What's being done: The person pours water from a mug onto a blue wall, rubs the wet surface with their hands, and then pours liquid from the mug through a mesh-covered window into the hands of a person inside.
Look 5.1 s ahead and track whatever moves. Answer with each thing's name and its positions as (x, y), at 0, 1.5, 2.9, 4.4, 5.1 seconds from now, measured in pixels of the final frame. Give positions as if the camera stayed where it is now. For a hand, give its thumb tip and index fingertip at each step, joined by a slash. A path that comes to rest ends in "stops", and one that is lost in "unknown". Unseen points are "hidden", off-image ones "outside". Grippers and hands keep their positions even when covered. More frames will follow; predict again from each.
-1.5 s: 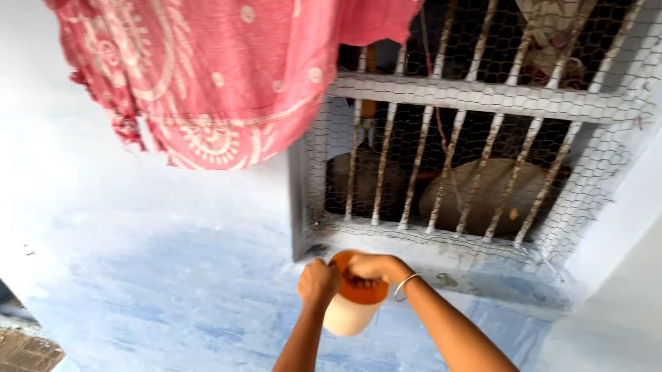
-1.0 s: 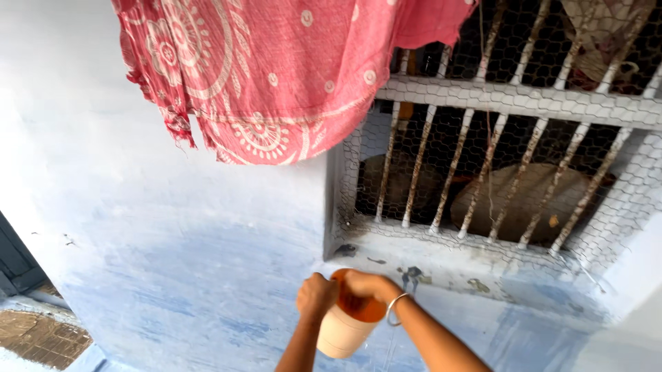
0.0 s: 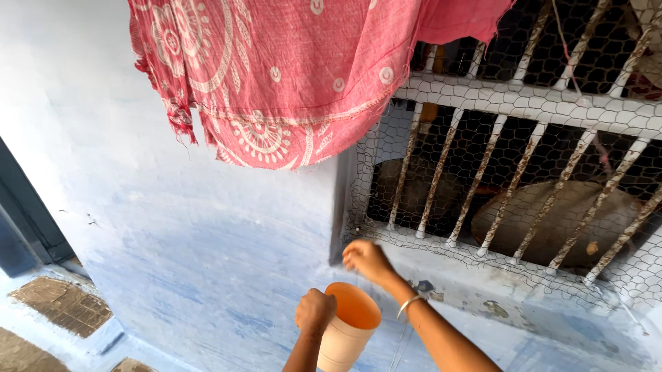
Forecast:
peach plastic mug: (345, 327) (402, 339) (354, 336) (329, 317) (329, 314)
left hand: (325, 298)/(321, 301) (346, 257)/(346, 264) (333, 278)/(321, 282) (316, 272)/(312, 281) (312, 272)/(310, 278)
right hand: (350, 257)/(345, 258) (389, 312)/(383, 309) (354, 313)/(347, 309) (346, 258)/(350, 255) (308, 211)/(332, 185)

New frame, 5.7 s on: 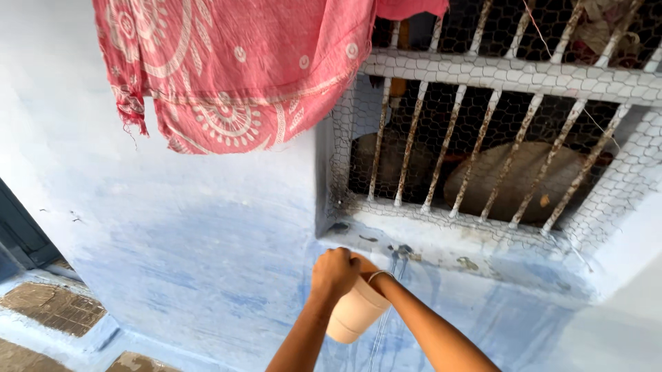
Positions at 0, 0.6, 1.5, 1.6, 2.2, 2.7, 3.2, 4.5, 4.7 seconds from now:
peach plastic mug: (357, 307) (360, 305) (490, 342) (495, 341) (495, 326) (484, 311) (473, 260) (540, 267) (535, 262)
left hand: (354, 259)/(348, 265) (348, 274)/(340, 284) (471, 300)/(468, 318) (478, 299)/(470, 314) (486, 298)/(478, 305) (470, 278)/(459, 283) (462, 227)/(451, 237) (542, 230)/(531, 231) (531, 231)/(522, 232)
right hand: (347, 279)/(352, 285) (370, 227)/(365, 233) (479, 293)/(494, 260) (491, 289)/(504, 264) (453, 304)/(456, 309) (459, 259)/(463, 268) (511, 282)/(514, 252) (483, 233)/(481, 233) (475, 239)/(476, 240)

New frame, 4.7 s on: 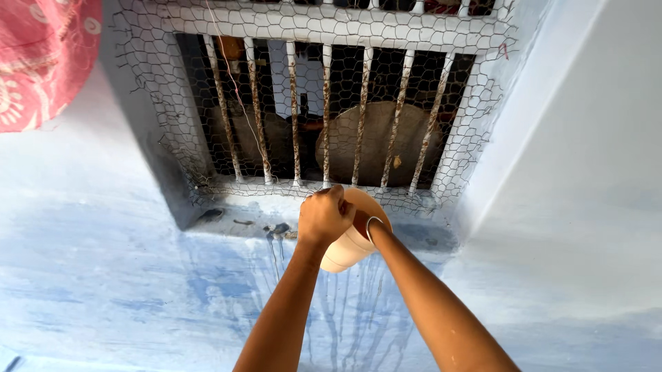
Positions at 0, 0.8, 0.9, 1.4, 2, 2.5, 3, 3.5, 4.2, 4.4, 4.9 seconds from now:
peach plastic mug: (351, 234) (356, 230) (357, 230) (358, 230) (342, 262) (332, 349) (330, 356) (363, 346) (368, 341) (367, 340) (381, 345)
left hand: (346, 203)/(339, 205) (342, 196)/(331, 205) (342, 194)/(330, 206) (339, 196)/(327, 207) (318, 235)/(311, 250) (321, 312)/(312, 317) (315, 328)/(309, 335) (341, 325)/(336, 333) (349, 322)/(345, 329) (351, 321)/(347, 330) (361, 324)/(358, 330)
right hand: (339, 213)/(342, 214) (393, 186)/(400, 196) (396, 191)/(394, 204) (367, 269)/(377, 240) (391, 249)/(391, 240) (339, 345)/(345, 347) (343, 292)/(358, 298) (408, 285)/(370, 272) (404, 285)/(365, 273) (407, 290)/(375, 288) (424, 301)/(384, 288)

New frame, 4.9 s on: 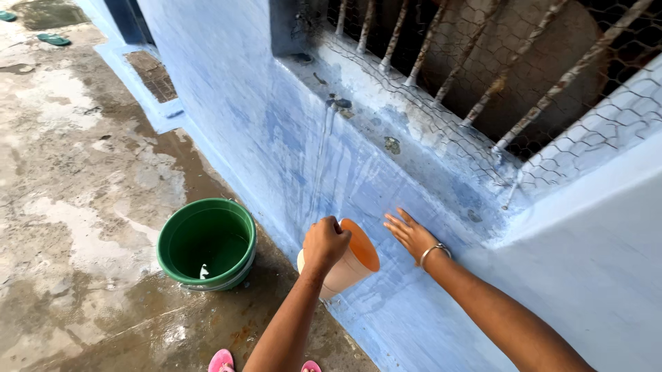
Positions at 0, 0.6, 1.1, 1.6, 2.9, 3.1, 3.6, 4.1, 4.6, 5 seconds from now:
peach plastic mug: (345, 258) (333, 268) (336, 266) (334, 265) (338, 260) (342, 258) (341, 254) (347, 255) (360, 260) (351, 239)
left hand: (343, 233)/(338, 236) (335, 242)/(331, 244) (337, 240)/(332, 242) (337, 238)/(332, 239) (341, 233)/(335, 235) (341, 230)/(337, 232) (343, 227)/(339, 228) (347, 226)/(342, 227) (360, 226)/(355, 225) (349, 214)/(344, 217)
right hand: (416, 265)/(392, 230) (406, 261)/(386, 237) (395, 235)/(378, 199) (385, 216)/(370, 185) (389, 206)/(375, 182) (393, 220)/(375, 194) (391, 217)/(377, 197) (377, 247)/(375, 240) (354, 257)/(356, 261) (397, 165)/(398, 175)

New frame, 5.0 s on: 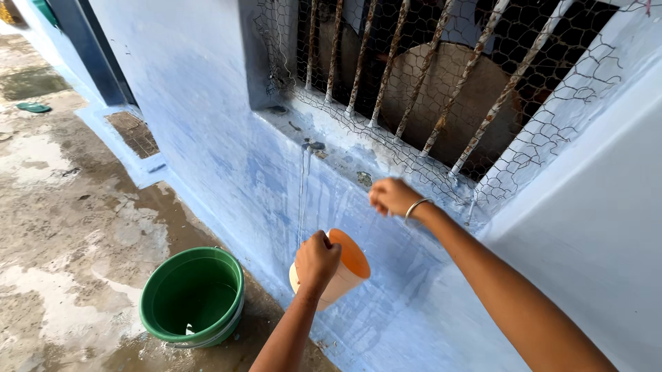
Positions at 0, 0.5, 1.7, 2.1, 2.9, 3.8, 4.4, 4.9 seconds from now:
peach plastic mug: (336, 270) (336, 278) (316, 283) (318, 298) (316, 310) (314, 301) (318, 322) (321, 341)
left hand: (332, 246)/(328, 248) (328, 250)/(325, 253) (307, 258)/(303, 264) (313, 273)/(308, 278) (311, 287)/(307, 291) (308, 293)/(302, 290) (304, 316)/(305, 302) (310, 330)/(314, 325)
right hand: (373, 195)/(375, 204) (395, 264)/(382, 227) (393, 291)/(379, 272) (368, 272)/(351, 254) (371, 303)/(365, 286) (314, 321)/(314, 329) (309, 333)/(310, 341) (311, 343)/(313, 349)

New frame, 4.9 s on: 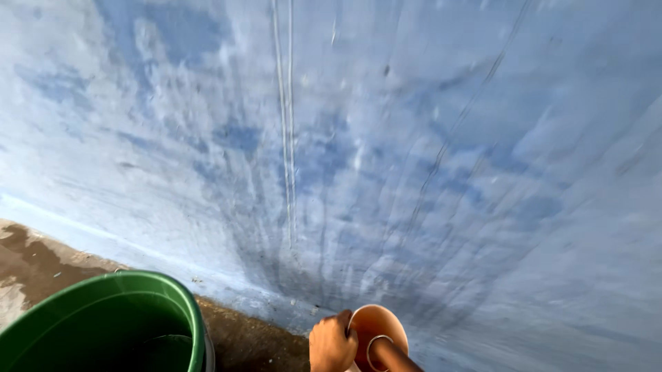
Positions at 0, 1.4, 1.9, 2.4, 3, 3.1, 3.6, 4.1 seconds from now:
left hand: (349, 331)/(350, 320) (432, 185)/(423, 142) (422, 222)/(413, 189) (426, 215)/(418, 181) (431, 190)/(443, 155) (423, 165)/(421, 131) (443, 182)/(391, 124) (400, 199)/(378, 118)
right hand: (347, 352)/(354, 359) (431, 154)/(424, 112) (428, 149)/(432, 107) (434, 139)/(439, 98) (483, 132)/(524, 95) (481, 134)/(521, 98) (451, 140)/(482, 99) (424, 190)/(418, 144)

